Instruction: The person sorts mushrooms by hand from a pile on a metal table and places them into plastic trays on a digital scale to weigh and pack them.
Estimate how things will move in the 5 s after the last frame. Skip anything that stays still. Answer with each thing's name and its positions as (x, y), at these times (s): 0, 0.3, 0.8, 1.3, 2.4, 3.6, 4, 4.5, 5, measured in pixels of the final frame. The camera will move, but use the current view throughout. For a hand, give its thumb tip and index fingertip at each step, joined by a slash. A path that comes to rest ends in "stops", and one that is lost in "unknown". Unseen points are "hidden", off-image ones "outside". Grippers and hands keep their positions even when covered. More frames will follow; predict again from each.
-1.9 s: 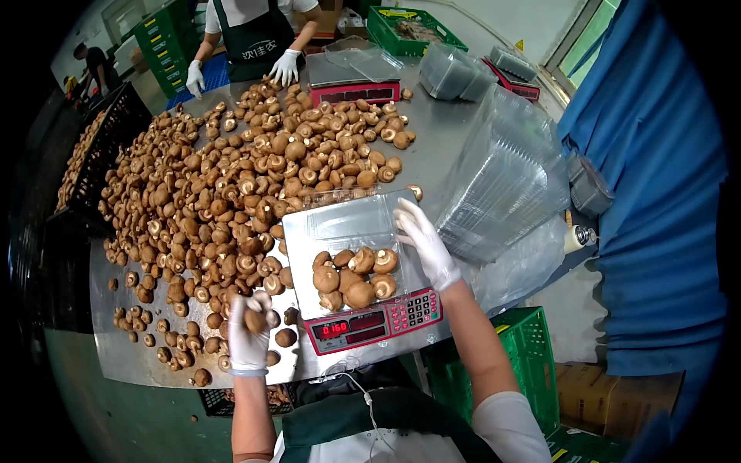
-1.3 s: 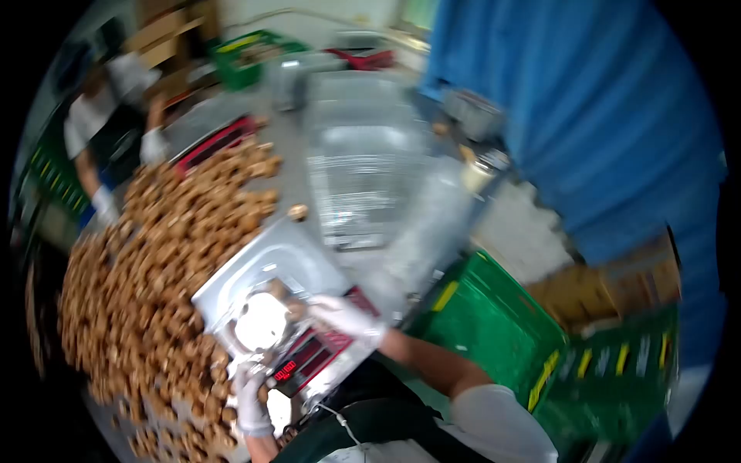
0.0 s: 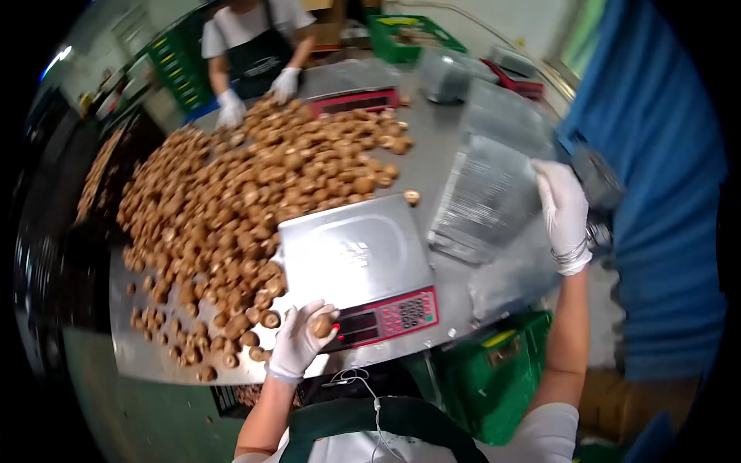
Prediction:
clear plastic clamshell tray: hidden hidden (353, 261) (326, 269) stops
brown mushroom: (321, 326) (322, 326) (347, 283) (337, 267) stops
left hand: (293, 307)/(323, 303) (291, 338)/(299, 314) (308, 320)/(284, 283) (229, 336)/(220, 332) (231, 369)/(219, 344) (201, 335)/(188, 315) (208, 336)/(198, 317) (205, 298)/(203, 290) (199, 285)/(201, 274)
right hand: (547, 179)/(544, 171) (519, 159)/(524, 169) (372, 289)/(372, 284) (338, 307)/(335, 297) (213, 302)/(209, 279) (231, 306)/(229, 284) (219, 335)/(215, 309) (244, 308)/(247, 301) (233, 295)/(229, 281)

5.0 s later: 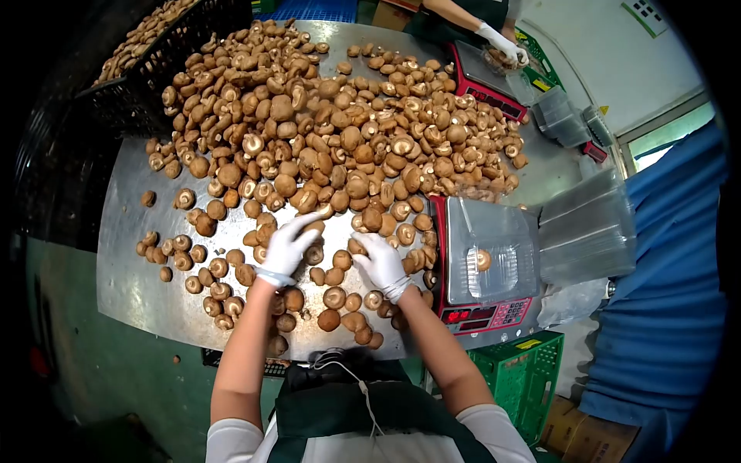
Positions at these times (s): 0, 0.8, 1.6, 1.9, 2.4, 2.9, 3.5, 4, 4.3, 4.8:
handful of brown mushrooms: (358, 247) (385, 303) (336, 308) (328, 303) (345, 291) (486, 271) (506, 273) stops
left hand: (315, 233)/(316, 217) (297, 310)/(300, 289) (268, 301)/(290, 284) (297, 308)/(296, 280) (333, 311)/(323, 284) (305, 316)/(303, 298) (285, 312)/(281, 298) (329, 336)/(321, 314) (255, 348)/(246, 325) (285, 354)/(275, 337)
right hand: (356, 256)/(356, 237) (362, 298)/(361, 288) (349, 302)/(328, 289) (350, 296)/(324, 285) (375, 282)/(351, 267) (512, 270)/(498, 252) (484, 295)/(487, 289) (380, 314)/(385, 299) (339, 318)/(339, 305) (282, 320)/(273, 301)

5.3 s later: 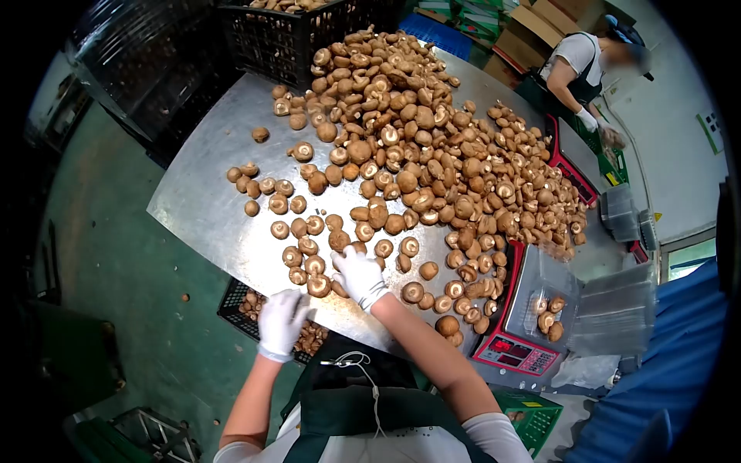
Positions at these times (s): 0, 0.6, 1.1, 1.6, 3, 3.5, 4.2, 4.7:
handful of brown mushrooms: hidden (370, 280) hidden hidden (416, 246) (437, 264) (565, 316) (555, 310)
small bunch of brown mushrooms: hidden hidden hidden hidden (331, 170) (374, 209) (568, 301) hidden
left hand: (305, 310)/(297, 290) (306, 282)/(317, 270) (289, 287)/(285, 273) (335, 245)/(337, 226) (333, 176)/(329, 167) (366, 191)/(383, 199) (570, 307)/(568, 289) (521, 322)/(515, 302)
right hand: (338, 269)/(337, 255) (378, 269)/(360, 254) (378, 220)/(380, 203) (384, 276)/(377, 259) (437, 222)/(420, 208) (470, 245)/(449, 233) (580, 321)/(593, 306) (535, 332)/(535, 313)

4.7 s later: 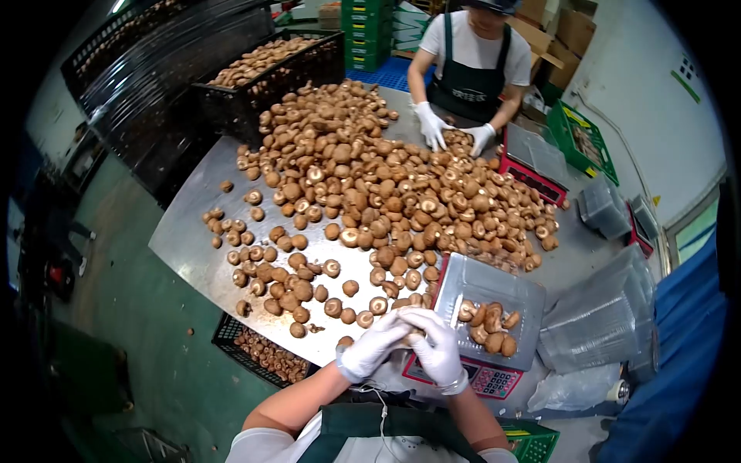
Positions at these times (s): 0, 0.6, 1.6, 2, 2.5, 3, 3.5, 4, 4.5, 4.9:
cluster of loose brown mushrooms: (278, 284) (278, 284) (278, 284) (281, 278) (234, 311) hidden hidden hidden hidden hidden
heap of brown mushrooms: hidden hidden hidden hidden hidden (376, 236) (381, 232) (365, 219) (307, 224) (268, 237)
left hand: (406, 325)/(413, 307) (275, 312)/(273, 295) (204, 296)/(207, 289) (254, 250)/(256, 249) (218, 291)/(218, 295) (243, 243)/(248, 235) (270, 186)/(263, 182) (282, 171)/(288, 168) (288, 208)/(295, 202) (253, 252)/(256, 244)
right hand: (411, 333)/(410, 313) (298, 295)/(300, 279) (301, 272)/(311, 242) (278, 289)/(292, 243) (231, 325)/(225, 280) (435, 283)/(457, 263) (418, 233)/(442, 231) (388, 209)/(407, 199) (314, 215)/(327, 200) (324, 245)/(336, 223)

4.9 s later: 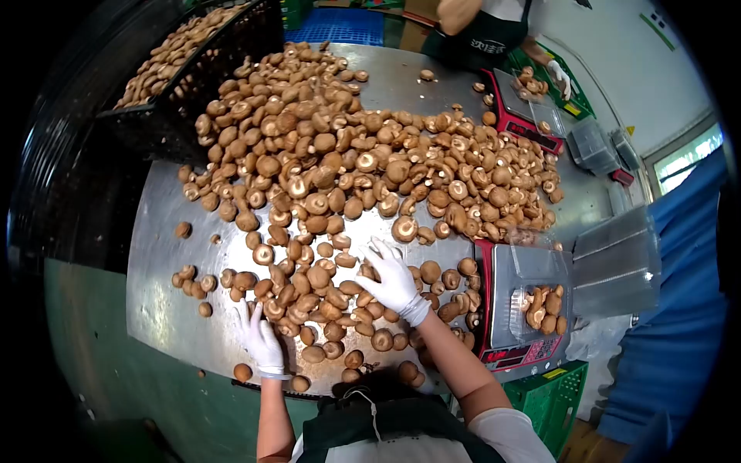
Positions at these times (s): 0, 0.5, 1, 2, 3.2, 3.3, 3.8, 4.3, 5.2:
handful of brown mushrooms: hidden hidden hidden hidden hidden (362, 295) (350, 293) (337, 290) (351, 353)
round brown mushroom: hidden hidden hidden (265, 352) (288, 421) hidden hidden hidden hidden
left hand: (265, 319)/(260, 304) (310, 361)/(294, 336) (319, 346)/(313, 330) (251, 352)/(263, 337) (263, 376)/(260, 367) (271, 366)/(266, 357) (299, 310)/(285, 289) (263, 330)/(277, 338) (261, 402)/(259, 400)
right hand: (353, 282)/(355, 248) (357, 362)/(348, 348) (438, 307)/(411, 295) (336, 337)/(331, 323) (347, 307)/(348, 289) (357, 301)/(351, 281) (322, 272)/(312, 253) (340, 275)/(318, 270) (365, 356)/(338, 340)

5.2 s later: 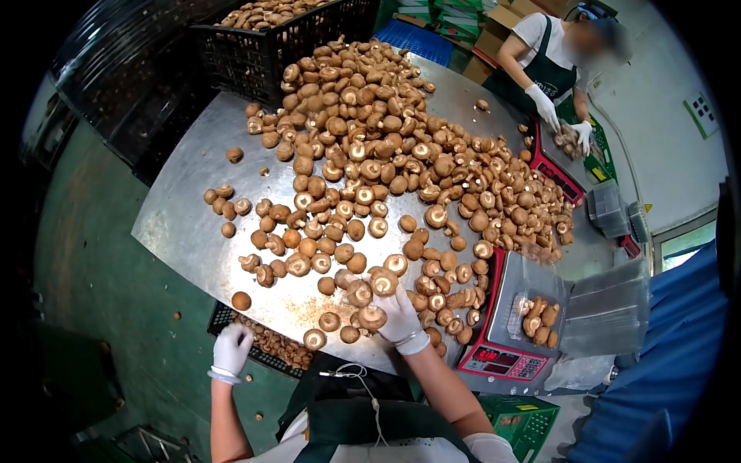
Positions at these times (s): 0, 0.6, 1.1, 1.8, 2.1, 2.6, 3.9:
handful of brown mushrooms: (370, 296) (360, 319) (388, 316) (432, 256) (515, 310) (569, 325) hidden
large brown mushroom: hidden hidden hidden (333, 273) (434, 289) (532, 326) hidden
left hand: (250, 335)/(248, 333) (321, 316)/(317, 313) (283, 289)/(281, 272) (330, 287)/(327, 249) (439, 308)/(434, 268) (524, 340)/(538, 307) (557, 320)/(547, 296)
right hand: (383, 301)/(362, 281) (382, 308)/(356, 301) (397, 302)/(381, 300) (421, 260)/(425, 240) (506, 317)/(518, 289) (569, 328)/(577, 302) (572, 312)/(576, 293)

